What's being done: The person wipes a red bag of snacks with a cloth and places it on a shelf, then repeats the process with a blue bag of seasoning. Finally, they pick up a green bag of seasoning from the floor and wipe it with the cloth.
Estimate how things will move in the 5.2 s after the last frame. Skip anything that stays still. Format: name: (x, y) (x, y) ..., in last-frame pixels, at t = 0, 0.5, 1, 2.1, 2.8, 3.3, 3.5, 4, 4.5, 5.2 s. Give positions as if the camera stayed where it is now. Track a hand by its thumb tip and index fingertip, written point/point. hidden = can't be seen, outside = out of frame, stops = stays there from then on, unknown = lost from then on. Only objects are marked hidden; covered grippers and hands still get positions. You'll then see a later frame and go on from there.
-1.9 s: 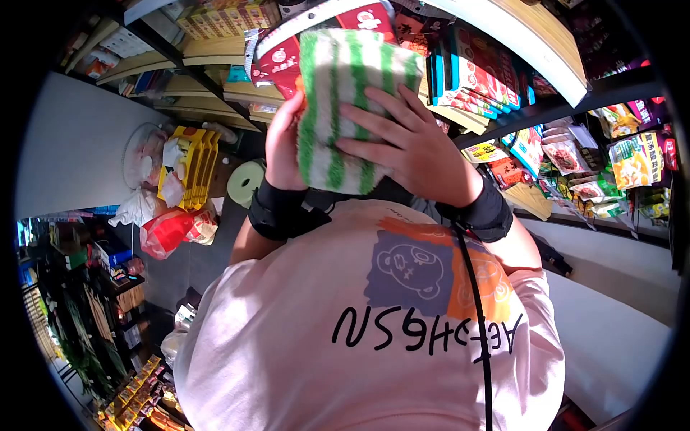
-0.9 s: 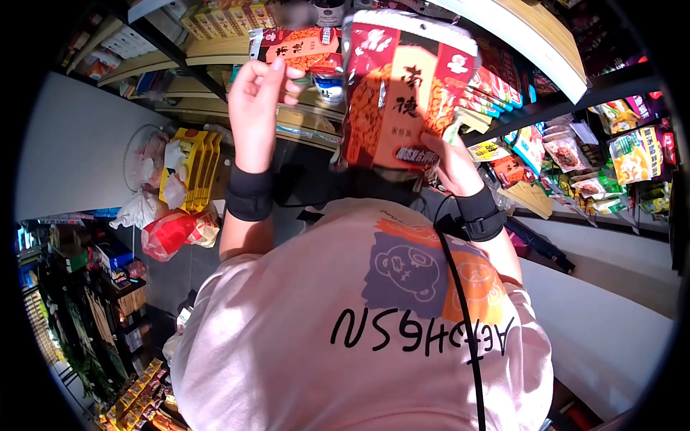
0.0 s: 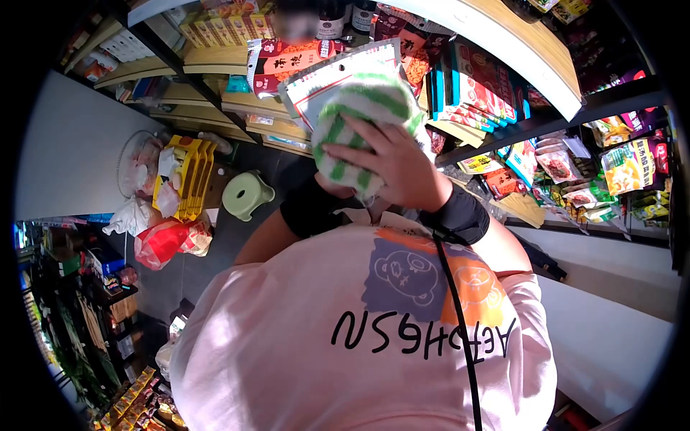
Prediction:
green and white striped cloth: (364, 127) (353, 135) (351, 103) (303, 64) stops
red and orange seasoning bag: (340, 92) (318, 100) (291, 118) (245, 142) (502, 154) (576, 233) (617, 248) hidden hidden hidden
left hand: (366, 152)/(368, 120) (318, 137)/(331, 120) (275, 127)/(310, 113) (233, 161)/(263, 135) (453, 197)/(468, 159) (547, 246)/(551, 225) (596, 266)/(607, 249) unknown
right hand: (371, 174)/(333, 147) (371, 194)/(328, 170) (395, 154)/(365, 115) (318, 153)/(298, 104) (494, 210)/(495, 177) (554, 266)/(566, 241) (596, 287)/(608, 275) unknown

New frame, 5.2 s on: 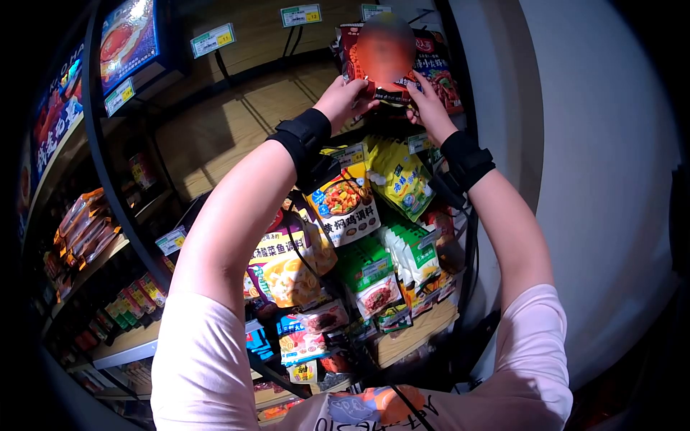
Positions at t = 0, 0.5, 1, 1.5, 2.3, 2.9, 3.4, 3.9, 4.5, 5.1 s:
red and orange seasoning bag: (379, 62) (378, 63) (372, 67) (362, 68) (350, 71) (349, 82) (346, 89) (346, 89) hidden hidden
left hand: (365, 81)/(369, 81) (364, 79)/(367, 80) (362, 80)/(365, 82) (348, 83)/(332, 70) (352, 93)/(358, 84) (344, 89)/(347, 77) (155, 169)/(164, 151) (174, 390)/(176, 386) (167, 413)/(159, 407) (166, 397)/(160, 385)
right hand: (410, 86)/(411, 74) (407, 84)/(408, 73) (403, 86)/(403, 76) (356, 105)/(360, 86) (341, 105)/(344, 91) (355, 112)/(355, 102) (395, 167)/(407, 124) (323, 326)/(307, 310) (213, 394)/(207, 392) (194, 389)/(193, 387)

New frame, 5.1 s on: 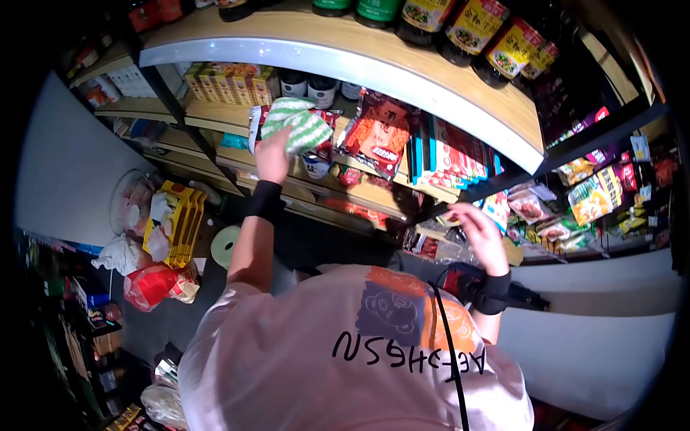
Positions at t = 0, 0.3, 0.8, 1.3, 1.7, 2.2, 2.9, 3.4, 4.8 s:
green and white striped cloth: (295, 125) (287, 129) (416, 208) (476, 244) (509, 253) (504, 290) (535, 264) (534, 283) (535, 280)
red and orange seasoning bag: (275, 127) (290, 143) (413, 166) (480, 215) (511, 252) (555, 264) (531, 273) (536, 274) (519, 262)
left hand: (283, 149)/(290, 127) (275, 150)/(274, 130) (391, 211)/(409, 190) (440, 248)/(478, 237) (503, 273)/(516, 252) (511, 283)/(511, 264) (539, 275)/(538, 270) (530, 306)/(541, 295) (530, 308)/(541, 296)
right hand: (462, 218)/(453, 209) (513, 214)/(505, 205) (426, 215)/(410, 194) (480, 254)/(467, 229) (506, 273)/(506, 250) (545, 286)/(544, 271) (541, 271)/(537, 254) (527, 279)/(517, 272) (533, 276)/(515, 261)

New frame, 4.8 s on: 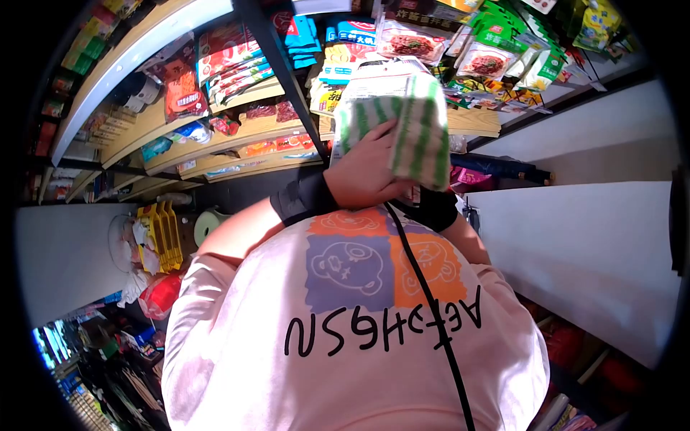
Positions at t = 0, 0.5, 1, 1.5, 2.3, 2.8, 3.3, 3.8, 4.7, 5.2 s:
green and white striped cloth: (401, 127) (372, 114) (292, 130) (231, 133) (148, 148) (114, 33) (119, 39) stops
red and orange seasoning bag: (388, 113) (374, 140) (342, 126) (270, 118) (254, 98) (302, 114) (479, 257) (441, 53) hidden hidden
left hand: (411, 180)/(432, 150) (369, 144)/(374, 131) (292, 108)/(312, 103) (232, 117)/(236, 106) (124, 151)/(143, 130) (114, 54)/(109, 45) (207, 150)/(216, 136) (390, 199)/(417, 119) unknown
right hand: (425, 125)/(391, 116) (400, 121)/(367, 117) (390, 138)/(360, 133) (338, 124)/(306, 129) (275, 146)/(273, 131) (296, 177)/(311, 151) (435, 283)/(449, 262) (366, 138)/(438, 108) unknown

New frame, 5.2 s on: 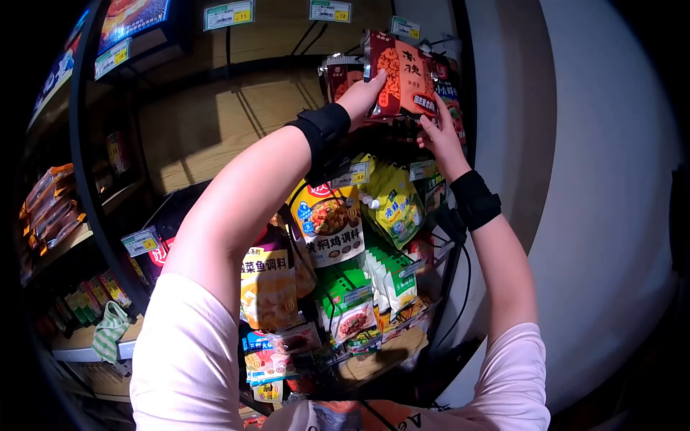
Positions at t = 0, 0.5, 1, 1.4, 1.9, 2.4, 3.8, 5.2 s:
green and white striped cloth: (110, 332) (110, 332) (110, 332) (110, 332) (110, 332) (110, 332) (110, 332) (180, 418)
red and orange seasoning bag: (401, 78) (397, 84) (393, 83) (375, 87) (374, 85) (356, 82) hidden hidden
red and orange seasoning bag: (155, 377) (155, 377) (155, 377) (155, 377) (155, 377) (155, 377) (155, 377) (134, 424)
left hand: (383, 70)/(395, 88) (380, 78)/(385, 93) (376, 77)/(386, 92) (371, 87)/(372, 100) (382, 88)/(393, 68) (355, 111)/(354, 100) (137, 402)/(131, 395) (131, 428)/(137, 425)
right hand: (422, 116)/(432, 96) (415, 122)/(426, 102) (415, 122)/(424, 102) (387, 122)/(399, 97) (359, 109)/(378, 88) (347, 118)/(352, 101) (224, 378)/(214, 375) (167, 399)/(168, 397)

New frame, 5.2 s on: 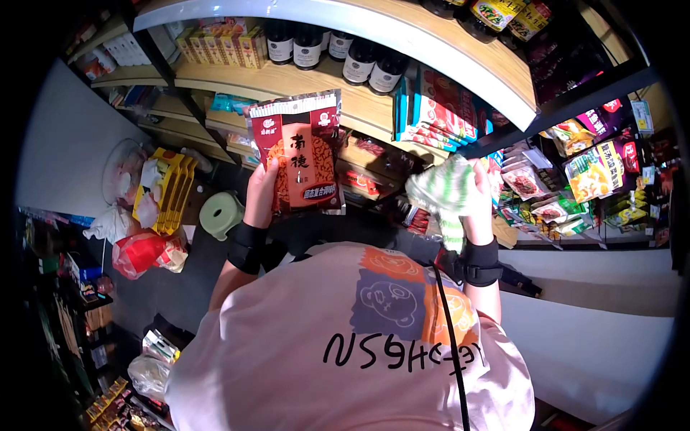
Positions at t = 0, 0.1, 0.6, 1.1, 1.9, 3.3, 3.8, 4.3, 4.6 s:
green and white striped cloth: (444, 196) (429, 180) (324, 148) (401, 164) (328, 151) (348, 118) (342, 179) (317, 169) (457, 117)
red and orange seasoning bag: (299, 154) (304, 158) (346, 158) (347, 139) (339, 174) hidden hidden (310, 143) (285, 145)
left hand: (278, 158)/(291, 154) (284, 163)/(295, 164) (319, 181)/(324, 178) (307, 144)/(314, 145) (301, 180)/(327, 163) unknown
right hand: (464, 169)/(464, 168) (457, 153)/(456, 157) (348, 190)/(337, 155) (385, 204)/(387, 170) (334, 192)/(307, 171) (351, 171)/(343, 143) (310, 238)/(289, 207) (337, 203)/(327, 166) (488, 111)/(488, 93)

